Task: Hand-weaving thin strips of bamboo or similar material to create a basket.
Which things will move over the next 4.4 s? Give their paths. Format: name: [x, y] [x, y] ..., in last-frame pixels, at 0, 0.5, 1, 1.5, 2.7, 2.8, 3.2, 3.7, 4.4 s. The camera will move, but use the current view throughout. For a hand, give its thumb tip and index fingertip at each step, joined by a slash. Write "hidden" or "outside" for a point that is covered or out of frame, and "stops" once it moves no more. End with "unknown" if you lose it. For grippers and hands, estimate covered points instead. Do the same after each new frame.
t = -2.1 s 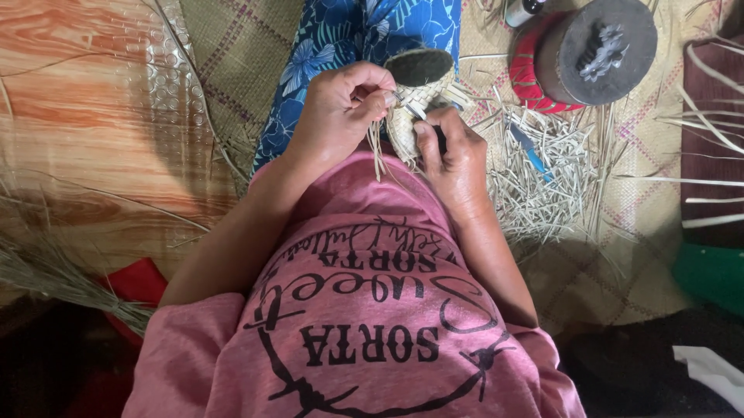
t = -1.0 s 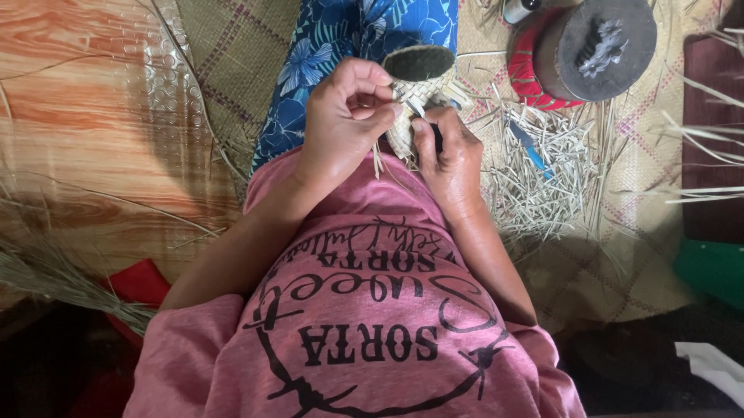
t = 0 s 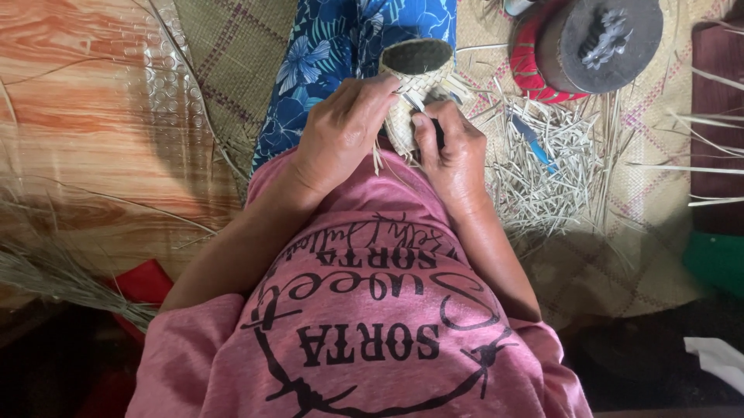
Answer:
small woven cup basket with short strip ends: [416, 89] [419, 90] [427, 91] [429, 91] [427, 91] [425, 88] [428, 80] [426, 82] [421, 81]
black-handled metal weaving tool: [429, 117] [430, 117] [436, 116] [441, 117] hidden hidden [477, 129] [459, 111] [458, 103]
left hand: [391, 100]/[391, 80] [395, 99]/[383, 50] [405, 104]/[377, 38] [408, 89]/[417, 59] [399, 87]/[398, 102] [395, 87]/[394, 112] [418, 89]/[418, 109] [423, 96]/[419, 111] [403, 96]/[414, 115]
right hand: [416, 117]/[424, 124] [422, 117]/[428, 124] [433, 113]/[440, 122] [435, 118]/[444, 129] [498, 126]/[496, 139] [523, 123]/[522, 135] [439, 111]/[444, 108] [445, 104]/[443, 108] [443, 106]/[443, 106]

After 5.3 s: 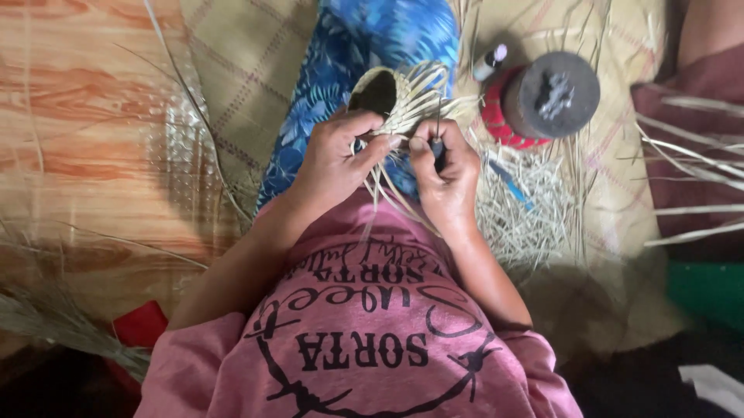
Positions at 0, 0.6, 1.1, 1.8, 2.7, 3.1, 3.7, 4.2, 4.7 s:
small woven cup basket with short strip ends: [392, 108] [371, 105] [380, 123] [388, 114] [407, 68] [414, 67] [409, 83] [443, 82] [402, 87]
black-handled metal weaving tool: [437, 139] [434, 149] hidden hidden hidden [541, 123] [477, 100] [479, 97] [566, 124]
left hand: [389, 139]/[383, 144] [396, 135]/[376, 140] [352, 105]/[347, 136] [358, 115]/[378, 106] [418, 122]/[368, 18] [417, 112]/[382, 17] [407, 115]/[386, 29] [433, 139]/[392, 30] [388, 89]/[391, 84]
right hand: [413, 142]/[413, 147] [410, 143]/[408, 152] [424, 130]/[438, 95] [424, 102]/[423, 86] [410, 129]/[434, 92] [510, 109]/[521, 92] [446, 94]/[433, 85] [456, 92]/[447, 85] [551, 76]/[545, 66]

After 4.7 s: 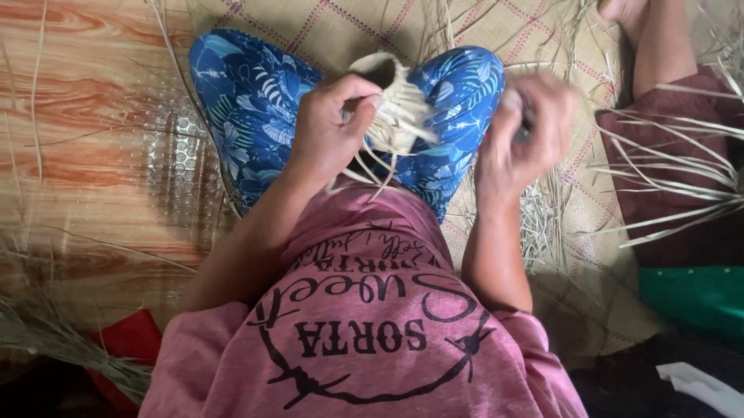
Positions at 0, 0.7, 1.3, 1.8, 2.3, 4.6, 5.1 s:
small woven cup basket with short strip ends: [389, 102] [364, 104] [370, 100] [376, 97] [407, 108] [682, 202] [627, 138]
black-handled metal weaving tool: [525, 125] [404, 134] [409, 142] [390, 149] hidden hidden hidden
left hand: [377, 104]/[380, 100] [364, 116]/[378, 106] [371, 118]/[385, 109] [382, 123]/[393, 112] [362, 112]/[371, 94] unknown
right hand: [510, 88]/[505, 81] [378, 112]/[382, 107] [388, 117]/[393, 110] [385, 121]/[392, 116] [481, 129]/[460, 115] [634, 204]/[683, 230] [533, 189]/[539, 182]

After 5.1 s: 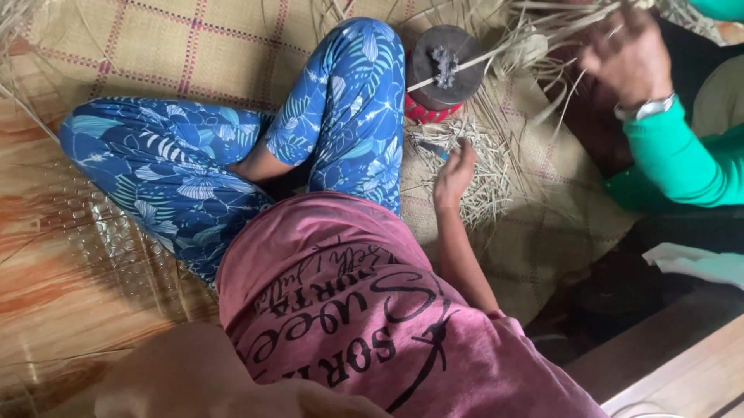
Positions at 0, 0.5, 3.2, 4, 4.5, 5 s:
unfinished woven basket with long loose strips: hidden hidden [189, 49] [12, 102] [19, 90] [13, 141]
bunch of small gray clips: [444, 66] [444, 66] [444, 66] [359, 95] [400, 95] [459, 96]
right hand: [458, 148]/[462, 137] [472, 80]/[474, 68] unknown

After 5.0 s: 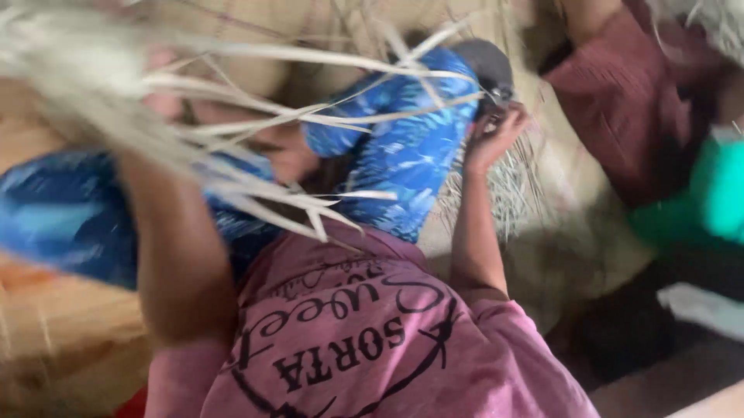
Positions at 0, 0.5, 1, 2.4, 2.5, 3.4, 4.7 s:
unfinished woven basket with long loose strips: [87, 58] [187, 26] [119, 55] [134, 128] [149, 125] [175, 149] [199, 145]
bunch of small gray clips: [498, 102] [433, 126] stops
left hand: [137, 91]/[46, 35] [169, 44]/outside [75, 50]/outside [124, 159]/[88, 147] [136, 148]/[106, 138] [158, 154]/[168, 144] [189, 155]/[203, 144]
right hand: [491, 114]/[500, 103] [448, 105]/[456, 72] [166, 168]/[121, 123] [190, 155]/[188, 139] [200, 162]/[198, 140] [222, 168]/[216, 159] [220, 163]/[226, 159]

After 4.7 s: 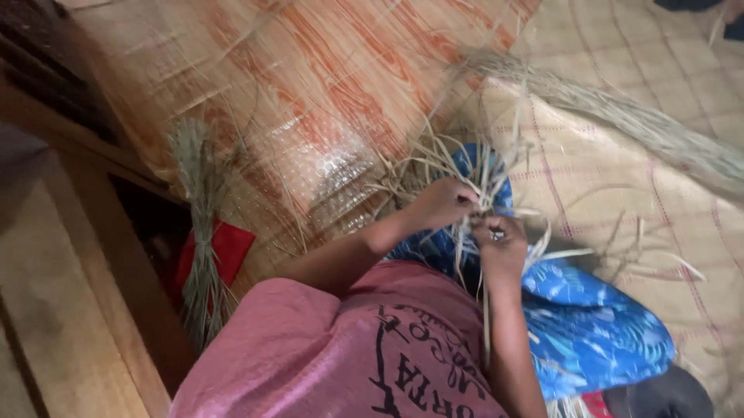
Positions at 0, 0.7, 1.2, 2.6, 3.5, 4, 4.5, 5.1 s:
unfinished woven basket with long loose strips: [480, 203] [470, 195] [473, 192] [479, 176] [474, 185] [477, 182] [467, 177] [470, 172]
bunch of small gray clips: [673, 411] [673, 411] [673, 411] hidden outside outside [665, 389] [651, 363]
left hand: [471, 201]/[480, 204] [462, 186]/[461, 189] [457, 190]/[457, 189] [466, 186]/[478, 180] [455, 203]/[460, 197] [458, 197]/[459, 197] [450, 193]/[453, 187] [455, 187]/[461, 183]
right hand: [474, 222]/[480, 225] [529, 265]/[530, 257] [591, 279]/[598, 265] [463, 213]/[497, 190] outside outside [635, 386]/[655, 384] [441, 219]/[479, 209]

